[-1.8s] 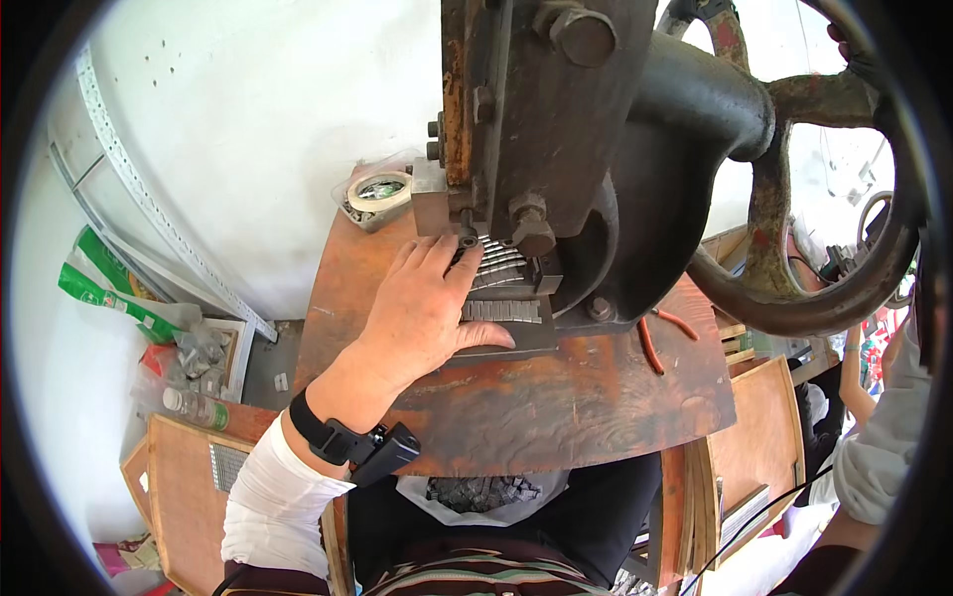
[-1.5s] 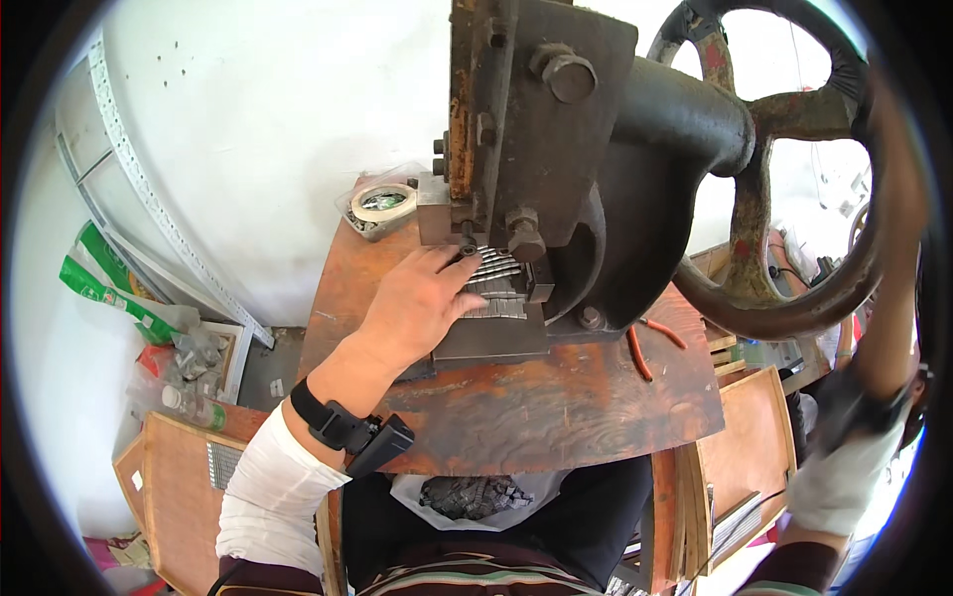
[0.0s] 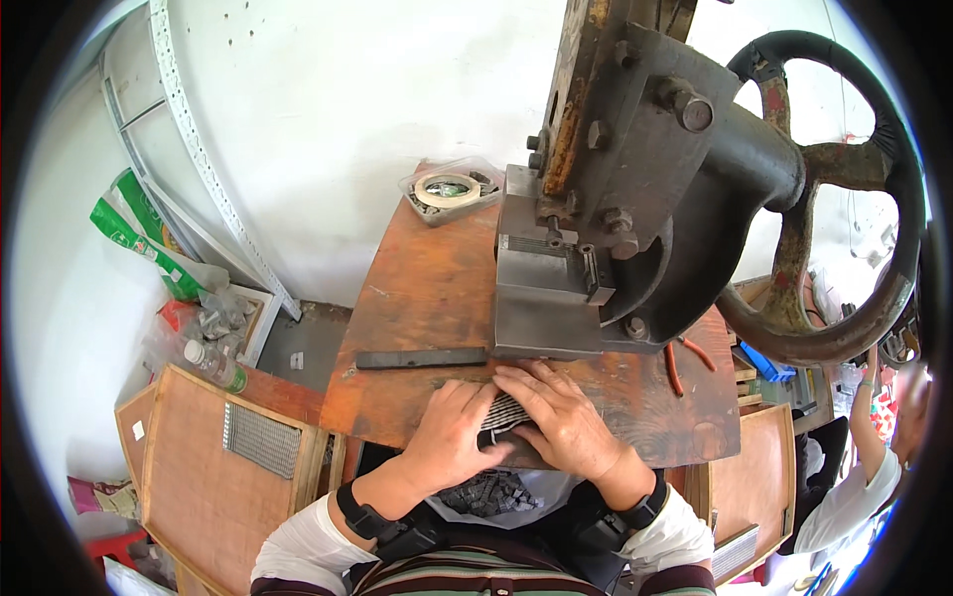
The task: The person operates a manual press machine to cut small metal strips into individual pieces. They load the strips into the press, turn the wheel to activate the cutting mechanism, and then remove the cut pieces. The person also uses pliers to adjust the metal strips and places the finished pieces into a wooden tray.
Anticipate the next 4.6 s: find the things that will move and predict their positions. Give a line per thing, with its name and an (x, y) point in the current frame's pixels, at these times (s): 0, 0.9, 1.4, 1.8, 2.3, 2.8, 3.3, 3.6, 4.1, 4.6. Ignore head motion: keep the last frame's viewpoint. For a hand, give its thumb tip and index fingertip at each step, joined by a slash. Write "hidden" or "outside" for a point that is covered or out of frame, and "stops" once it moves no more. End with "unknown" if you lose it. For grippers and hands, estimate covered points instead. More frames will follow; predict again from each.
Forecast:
left hand: (508, 439)/(501, 382) (492, 437)/(481, 357) (493, 435)/(471, 346) (494, 435)/(484, 359) (511, 433)/(506, 390) (561, 448)/(564, 420) (562, 444)/(568, 435) (535, 439)/(543, 431) (498, 418)/(487, 387) (512, 430)/(504, 386)
right hand: (519, 431)/(505, 380) (523, 435)/(537, 381) (519, 412)/(515, 396) (553, 404)/(552, 398) (561, 410)/(556, 392) (582, 437)/(589, 426) (583, 446)/(594, 438) (574, 445)/(582, 437) (522, 431)/(529, 403) (522, 438)/(519, 378)

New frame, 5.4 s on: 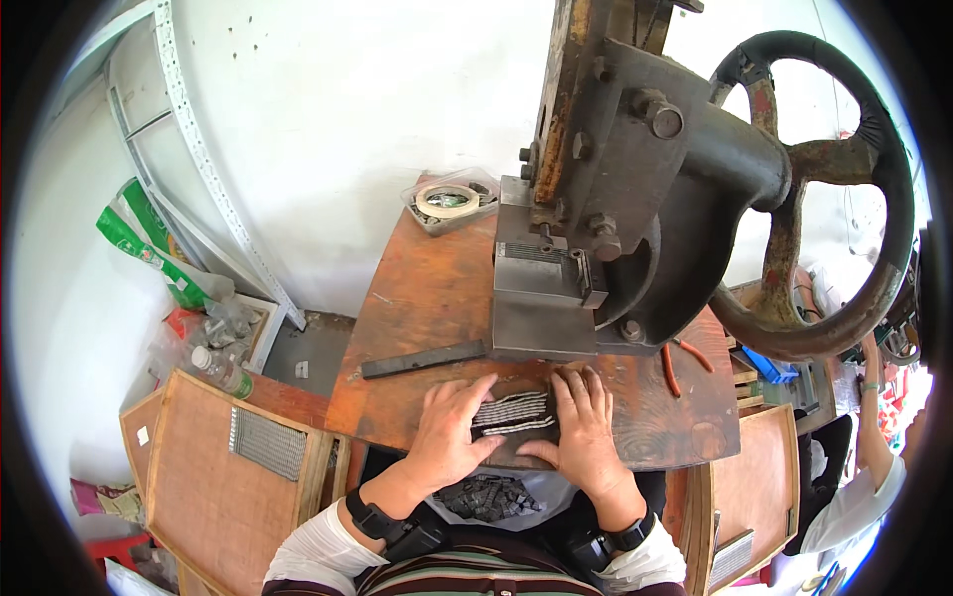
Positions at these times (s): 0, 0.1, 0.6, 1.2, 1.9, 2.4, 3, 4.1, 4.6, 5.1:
left hand: (498, 439)/(494, 376) (498, 437)/(491, 375) (497, 434)/(492, 363) (510, 438)/(508, 374) (498, 438)/(491, 373) (500, 438)/(479, 355) (499, 437)/(482, 360) (500, 441)/(490, 362) (514, 435)/(514, 394) (535, 424)/(510, 397)
right hand: (527, 440)/(556, 373) (519, 441)/(546, 373) (517, 437)/(518, 386) (529, 439)/(545, 379) (521, 434)/(527, 387) (523, 431)/(538, 385) (507, 442)/(508, 406) (532, 432)/(534, 383) (529, 428)/(544, 364) (547, 405)/(561, 370)

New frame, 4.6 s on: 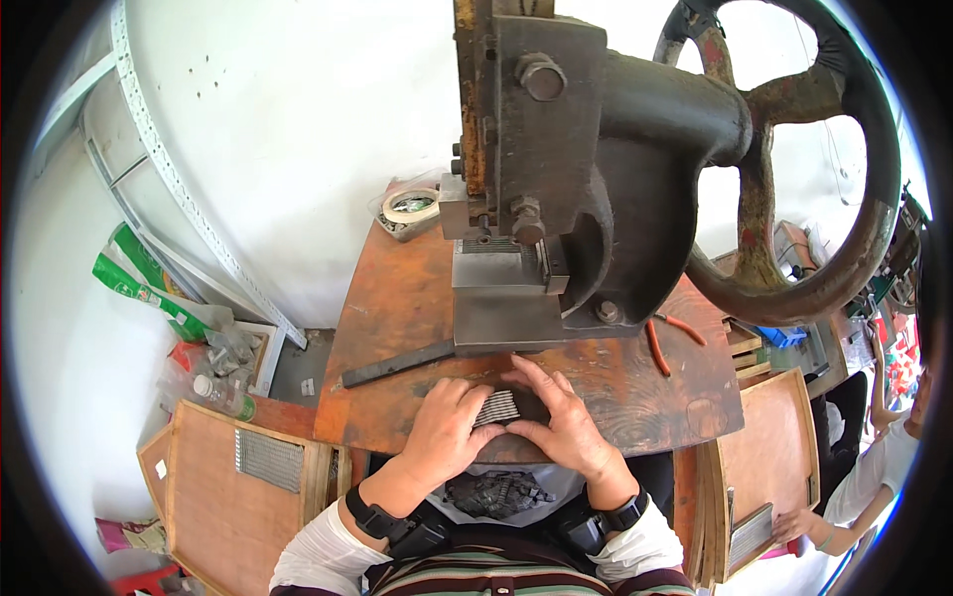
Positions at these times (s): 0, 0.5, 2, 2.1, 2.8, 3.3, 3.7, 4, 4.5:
bundle of small metal strips: (493, 407) (490, 400) hidden hidden hidden hidden (492, 495) (473, 519) (496, 495)
left hand: (499, 430)/(492, 389) (511, 417)/(488, 392) (471, 480)/(471, 483) (471, 478)/(469, 477) (458, 476)/(453, 470) (490, 469)/(477, 469) (502, 473)/(497, 492) (476, 483)/(498, 519) (504, 498)/(494, 493)
right hand: (512, 422)/(517, 356) (528, 396)/(539, 360) (613, 393)/(622, 384) (609, 392)/(618, 382) (603, 390)/(608, 383) (584, 401)/(595, 393) (615, 401)/(622, 392) (626, 390)/(629, 381) (624, 385)/(628, 376)

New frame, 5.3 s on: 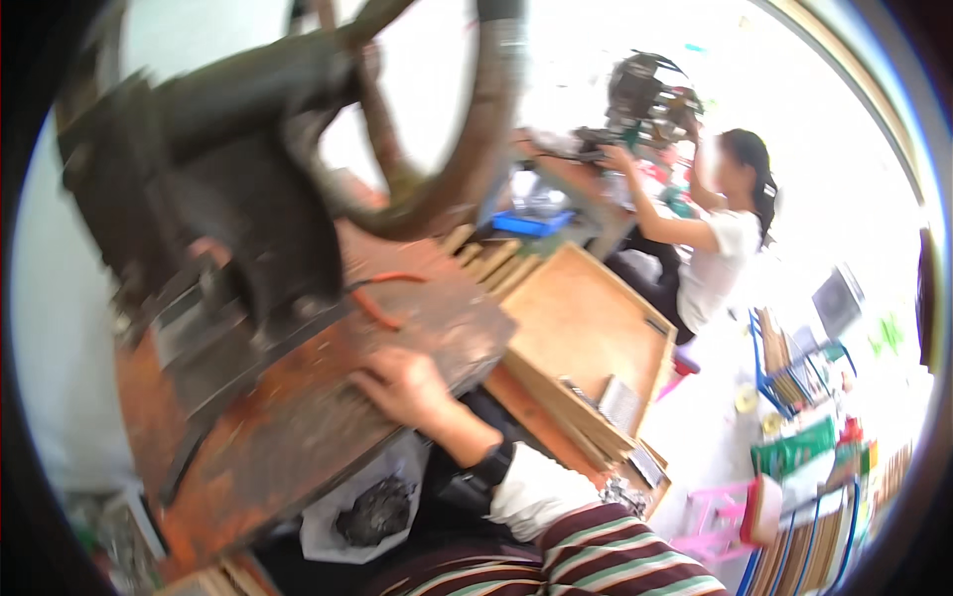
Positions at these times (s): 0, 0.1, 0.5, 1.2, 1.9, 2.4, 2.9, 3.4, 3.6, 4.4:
bundle of small metal strips: hidden hidden hidden outside hidden (277, 446) (271, 450) (192, 327) (189, 317) (191, 303)
flat dark metal bar: (185, 459) (185, 459) (185, 459) (185, 459) (185, 459) (185, 459) (185, 459) (177, 438) (174, 428) (163, 388)
left hand: outside/(187, 595) (193, 587)/(179, 580) outside outside outside (288, 467)/(272, 436) (287, 470)/(261, 438) (209, 351)/(183, 322) (205, 328)/(182, 305) (168, 414)/(149, 410)
right hand: (361, 380)/(368, 370) (370, 377)/(375, 368) (378, 375)/(383, 366) (414, 329)/(413, 321) (401, 352)/(399, 347) (348, 440)/(321, 405) (310, 449)/(284, 423) (236, 332)/(236, 295) (240, 307)/(238, 289) (324, 351)/(323, 343)

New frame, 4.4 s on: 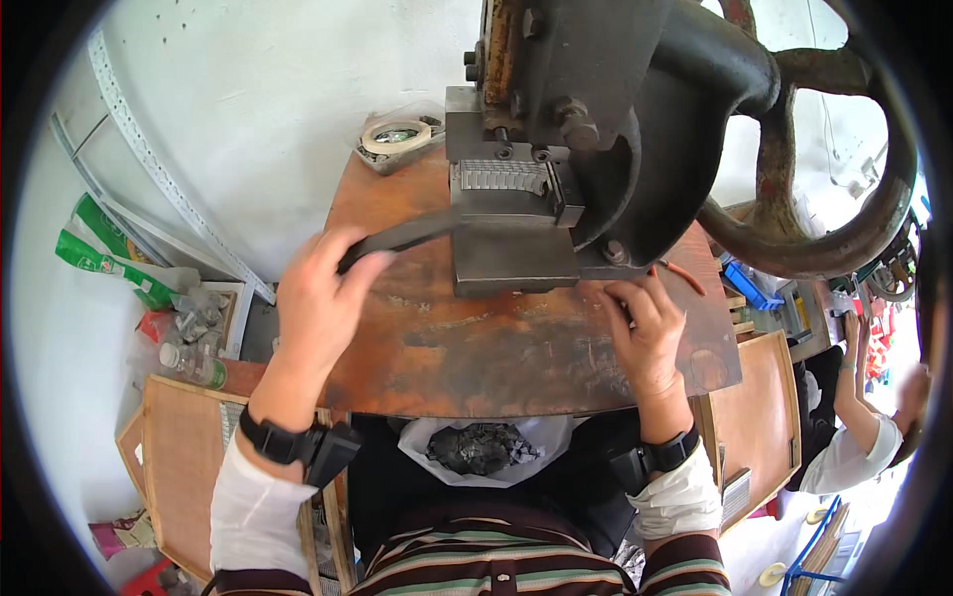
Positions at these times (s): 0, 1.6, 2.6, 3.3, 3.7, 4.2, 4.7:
large iron press wheel: (797, 101) (797, 101) (814, 107) (796, 107) (793, 101) (784, 103) (722, 84)
flat dark metal bar: (410, 232) hidden (503, 189) (493, 190) (476, 188) hidden hidden
left hand: (394, 259)/(369, 243) (448, 197)/(425, 176) (496, 198)/(411, 159) (503, 201)/(412, 156) (481, 199)/(387, 156) (449, 203)/(361, 149) (410, 189)/(340, 150)
right hand: (601, 295)/(609, 288) (801, 337)/(841, 339) unknown

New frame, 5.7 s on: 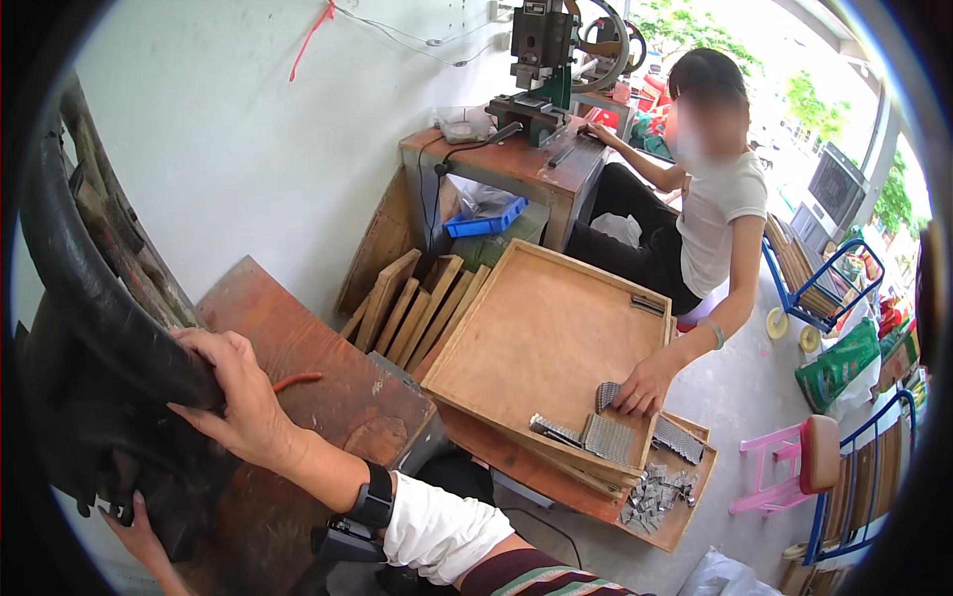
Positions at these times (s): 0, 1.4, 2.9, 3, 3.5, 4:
large iron press wheel: (104, 268) (108, 274) (135, 222) (140, 219) (133, 220) (113, 243)
left hand: (127, 495)/(98, 496) (131, 494)/(105, 491) (149, 486)/(111, 491) (148, 484)/(108, 489) (151, 491)/(113, 493) (141, 500)/(110, 495)
right hand: (183, 406)/(182, 337) (181, 406)/(186, 330) (197, 359)/(218, 322) (200, 356)/(219, 317) (193, 373)/(213, 335) (179, 401)/(195, 336)

